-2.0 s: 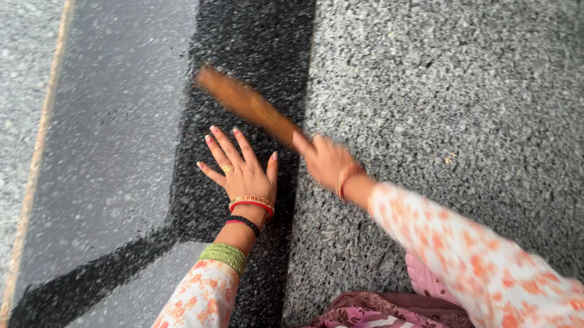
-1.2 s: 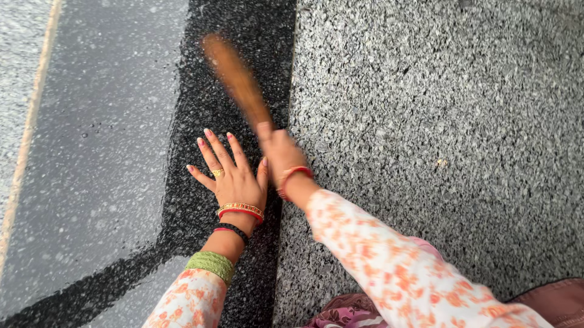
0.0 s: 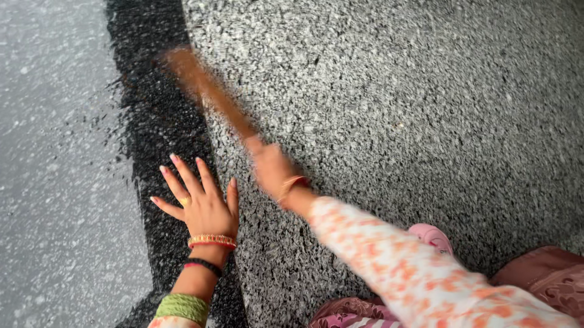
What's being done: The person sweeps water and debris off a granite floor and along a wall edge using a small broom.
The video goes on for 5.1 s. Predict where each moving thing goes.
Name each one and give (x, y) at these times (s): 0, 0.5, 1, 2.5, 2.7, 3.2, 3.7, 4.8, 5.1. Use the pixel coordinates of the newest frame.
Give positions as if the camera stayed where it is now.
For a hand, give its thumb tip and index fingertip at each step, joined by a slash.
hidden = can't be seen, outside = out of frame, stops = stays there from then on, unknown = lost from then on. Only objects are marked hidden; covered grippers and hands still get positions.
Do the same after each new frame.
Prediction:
small brown stick broom: (222, 105) (444, 123) (240, 114) (426, 107) (476, 124) (407, 91) (542, 152) (506, 120) (446, 76)
left hand: (234, 181)/(199, 160) (250, 184)/(220, 163) (259, 174)/(228, 150) (373, 137)/(353, 101) (390, 127)/(375, 94) (448, 100)/(442, 62) (470, 110)/(475, 70) (471, 111)/(470, 74) (456, 107)/(451, 71)
right hand: (255, 144)/(259, 171) (419, 157)/(433, 152) (264, 148)/(271, 163) (434, 132)/(418, 152) (454, 158)/(471, 144) (408, 126)/(403, 120) (502, 137)/(486, 143) (475, 148)/(493, 139) (433, 112)/(436, 104)

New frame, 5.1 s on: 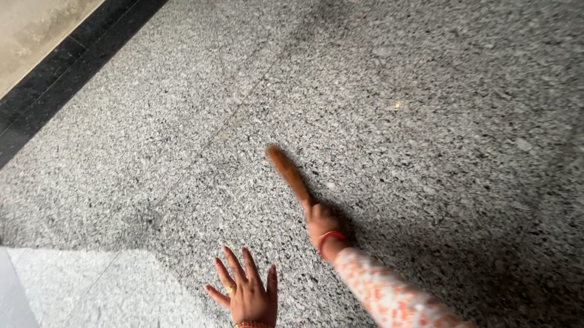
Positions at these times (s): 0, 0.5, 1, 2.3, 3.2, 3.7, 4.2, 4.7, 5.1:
small brown stick broom: (294, 179) (288, 193) (242, 257) (237, 225) (204, 278) (252, 193) (192, 296) (264, 187) (200, 276)
left hand: (273, 266)/(241, 248) (264, 276)/(232, 257) (262, 286)/(231, 267) (264, 280)/(234, 259) (244, 294)/(214, 278) (248, 286)/(220, 271) (237, 303)/(207, 290) (250, 283)/(223, 270) (229, 318)/(198, 305)
right hand: (310, 215)/(309, 203) (298, 218)/(303, 235) (267, 276)/(276, 279) (261, 247)/(272, 265) (235, 298)/(238, 286) (272, 222)/(270, 205) (217, 293)/(233, 298) (279, 221)/(277, 199) (243, 306)/(224, 280)

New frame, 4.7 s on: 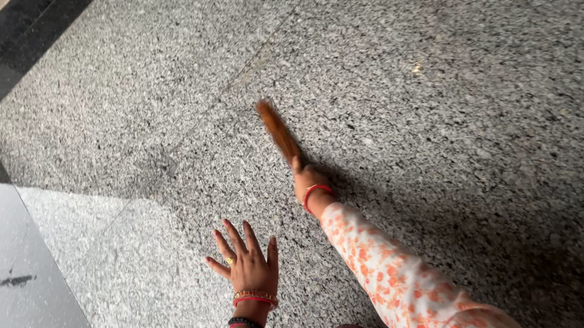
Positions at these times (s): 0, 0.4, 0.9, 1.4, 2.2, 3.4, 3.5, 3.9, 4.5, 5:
small brown stick broom: (285, 140) (216, 228) (274, 188) (200, 236) (163, 321) (196, 282) (206, 281) outside outside outside
left hand: (272, 238)/(243, 223) (250, 270)/(218, 255) outside/(194, 321) outside outside outside outside outside outside outside
right hand: (299, 178)/(298, 155) (260, 259)/(240, 233) (290, 238)/(289, 205) (238, 255)/(223, 223) outside/(195, 317) (206, 321)/(229, 306) outside/(221, 301) outside outside outside

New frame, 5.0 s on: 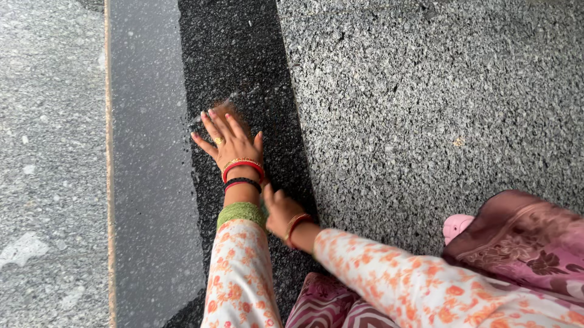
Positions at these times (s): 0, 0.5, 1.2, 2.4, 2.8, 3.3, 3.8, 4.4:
small brown stick broom: (241, 128) (251, 148) outside (176, 171) (201, 273) (237, 103) (167, 168) (178, 156)
left hand: (259, 134)/(225, 114) (252, 138)/(216, 118) (257, 136)/(223, 116) (242, 141)/(206, 124) (244, 142)/(208, 126) (237, 136)/(199, 128) (232, 137)/(193, 127) (183, 163)/(141, 161)
right hand: (272, 215)/(271, 187) (262, 210)/(264, 188) (261, 289)/(251, 287) (237, 201)/(236, 186) (285, 243)/(268, 245) (265, 153)/(264, 132) (218, 209)/(206, 193) (215, 204)/(219, 183)

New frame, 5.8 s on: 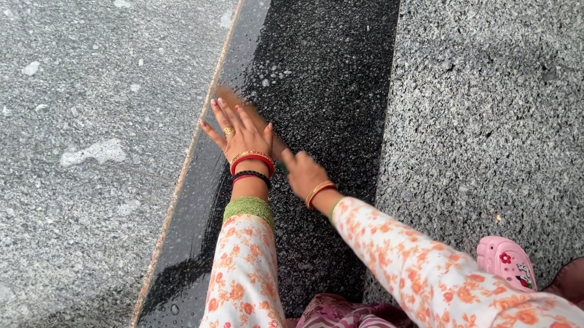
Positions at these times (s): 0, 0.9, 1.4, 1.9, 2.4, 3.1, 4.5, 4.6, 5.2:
small brown stick broom: (260, 126) (413, 115) (289, 129) (483, 125) (362, 87) (385, 74) (411, 74) (385, 75) (484, 79)
left hand: (269, 125)/(235, 105) (287, 129)/(256, 106) (302, 140)/(275, 113) (324, 146)/(296, 118) (328, 146)/(299, 118) (373, 117)/(343, 94) (386, 77)/(371, 44) (381, 79)/(367, 45) (367, 82)/(352, 49)
right hand: (292, 173)/(289, 156) (393, 161)/(411, 144) (322, 173)/(316, 149) (443, 159)/(469, 148) (366, 143)/(371, 123) (387, 122)/(389, 106) (408, 122)/(412, 112) (389, 128)/(393, 108) (470, 106)/(459, 121)

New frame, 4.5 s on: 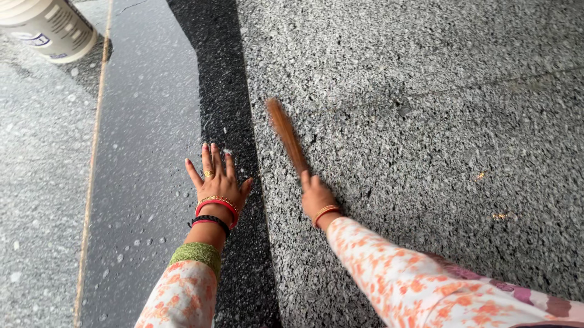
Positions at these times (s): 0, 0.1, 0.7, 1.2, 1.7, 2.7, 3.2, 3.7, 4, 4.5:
small brown stick broom: (291, 144) (266, 157) (353, 131) (239, 167) (275, 161) (161, 231) (152, 315) (260, 131) (135, 200) (134, 282)
left hand: (251, 179)/(226, 153) (247, 183)/(222, 156) (234, 193)/(208, 167) (231, 198)/(205, 171) (208, 203)/(180, 178) (209, 184)/(180, 164) (206, 181)/(176, 166) (186, 184)/(152, 176) (188, 184)/(155, 175) (191, 186)/(159, 175)
right hand: (307, 191)/(309, 176) (290, 205)/(287, 183) (351, 160)/(351, 172) (269, 207)/(265, 188) (281, 198)/(285, 206) (210, 277)/(202, 253) (206, 293)/(204, 282) (257, 178)/(267, 158) (198, 232)/(194, 221) (191, 279)/(187, 271)

